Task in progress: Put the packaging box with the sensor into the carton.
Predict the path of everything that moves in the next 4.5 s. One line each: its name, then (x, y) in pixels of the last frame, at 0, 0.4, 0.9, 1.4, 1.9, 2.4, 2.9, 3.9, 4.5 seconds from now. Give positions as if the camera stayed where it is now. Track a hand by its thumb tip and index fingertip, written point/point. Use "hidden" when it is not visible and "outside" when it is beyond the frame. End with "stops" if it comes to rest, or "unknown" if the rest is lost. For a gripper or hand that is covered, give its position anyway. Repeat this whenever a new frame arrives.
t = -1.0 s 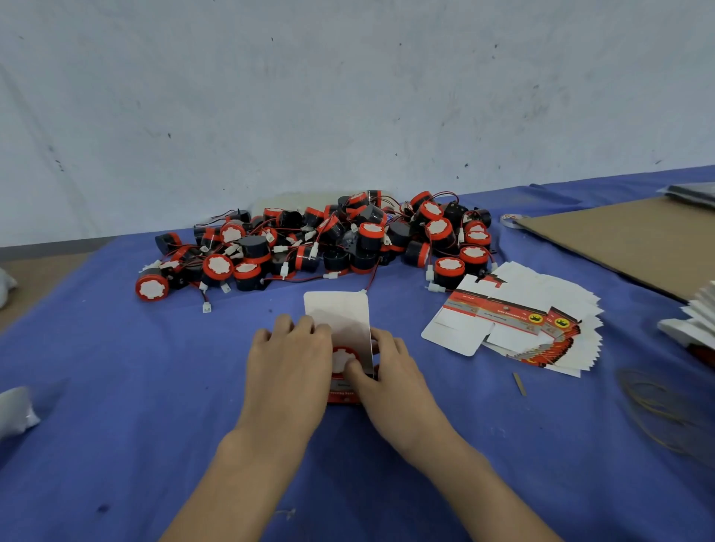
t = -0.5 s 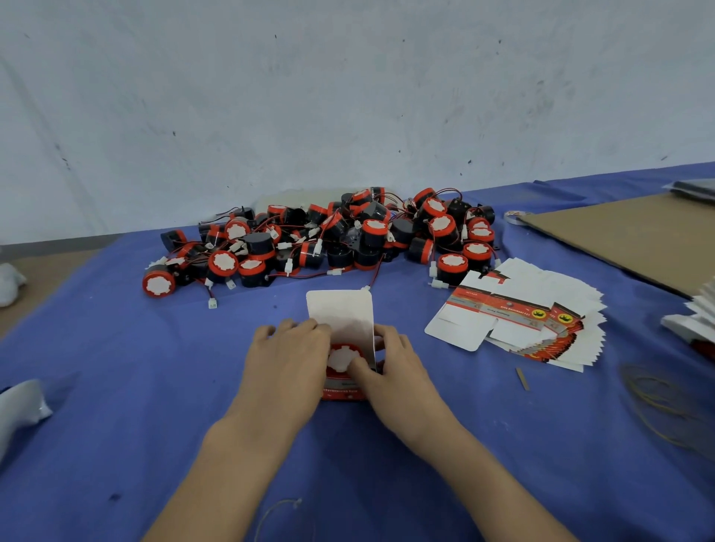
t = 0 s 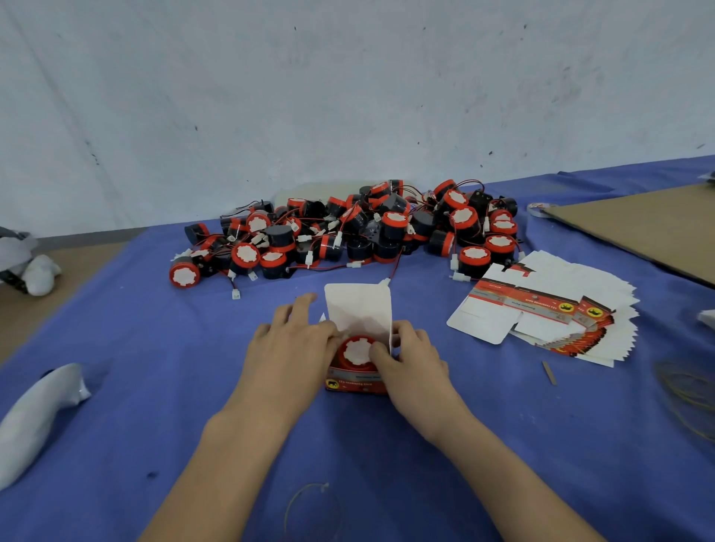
red and white packaging box: (357, 359) (359, 359) (364, 361) (377, 354) (374, 352) (371, 353) (378, 353) (385, 349) (390, 349)
round red and black sensor: (357, 352) (358, 353) (364, 353) (376, 353) (375, 348) hidden hidden hidden hidden
left hand: (338, 329)/(335, 324) (323, 337)/(332, 333) (337, 334)/(348, 341) (333, 322)/(354, 320) (346, 318)/(368, 323) (350, 333)/(362, 329) (360, 328)/(374, 319) (371, 309)/(384, 316) (372, 324)/(388, 318)
right hand: (374, 340)/(376, 340) (373, 343)/(373, 337) (368, 339)/(375, 336) (379, 342)/(380, 324) (384, 320)/(363, 315) (383, 331)/(372, 314) (414, 314)/(381, 310) (402, 307)/(392, 315) (405, 307)/(392, 317)

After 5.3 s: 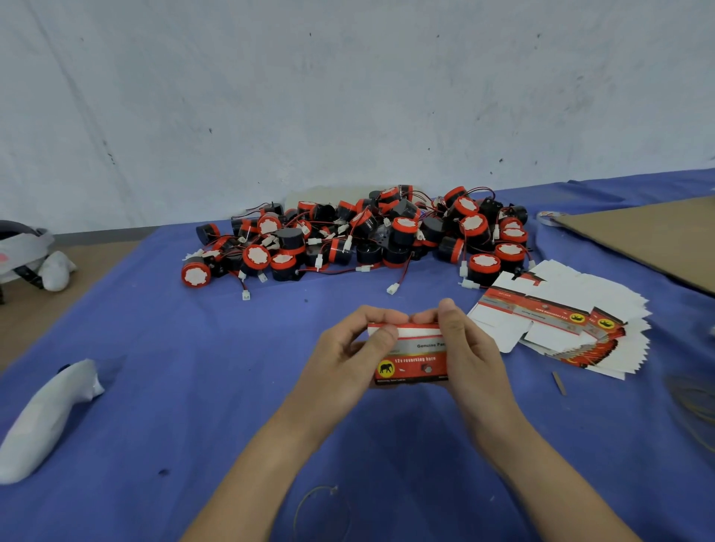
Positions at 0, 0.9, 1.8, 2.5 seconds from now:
red and white packaging box: (409, 353) (412, 359) (391, 352) (454, 328)
left hand: (392, 327)/(410, 323) (403, 321)/(414, 318) (351, 298)/(387, 323) (423, 291)/(446, 298)
right hand: (448, 301)/(407, 321) (417, 322)/(397, 337) (419, 318)/(397, 319) (471, 302)/(455, 295)

